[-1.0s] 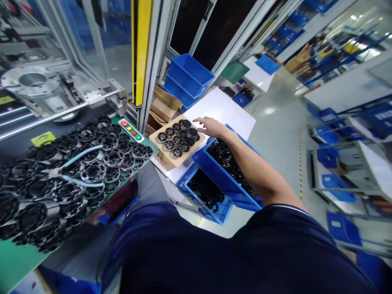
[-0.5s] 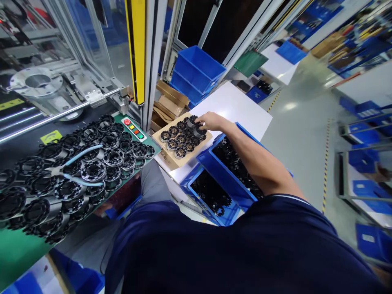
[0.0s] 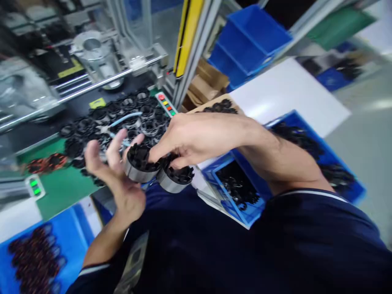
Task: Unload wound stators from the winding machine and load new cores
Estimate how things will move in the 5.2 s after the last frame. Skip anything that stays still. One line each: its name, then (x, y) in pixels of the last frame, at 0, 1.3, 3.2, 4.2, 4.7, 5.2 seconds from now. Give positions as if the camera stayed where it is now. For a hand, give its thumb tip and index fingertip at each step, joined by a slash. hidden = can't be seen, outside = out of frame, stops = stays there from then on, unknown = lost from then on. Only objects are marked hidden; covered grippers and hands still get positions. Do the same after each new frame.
steel stator core with black insulator: (175, 175) (76, 149) (92, 41) (97, 53) stops
steel stator core with black insulator: (142, 163) (84, 171) (28, 173) (18, 171) (29, 170) outside
left hand: (126, 189)/(95, 146) (101, 159)/(71, 148) outside outside/(12, 165) outside/(27, 169) (48, 180)/(34, 178)
right hand: (167, 163)/(157, 170) (58, 152)/(81, 153) (106, 56)/(92, 40) outside/(48, 109) outside/(6, 171) outside

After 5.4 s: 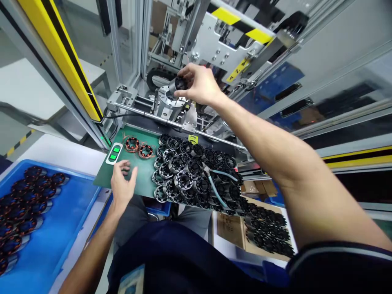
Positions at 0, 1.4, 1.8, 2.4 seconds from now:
left hand: (137, 167)/(130, 162) (141, 170)/(140, 168) (139, 171)/(135, 162) (136, 171)/(133, 166)

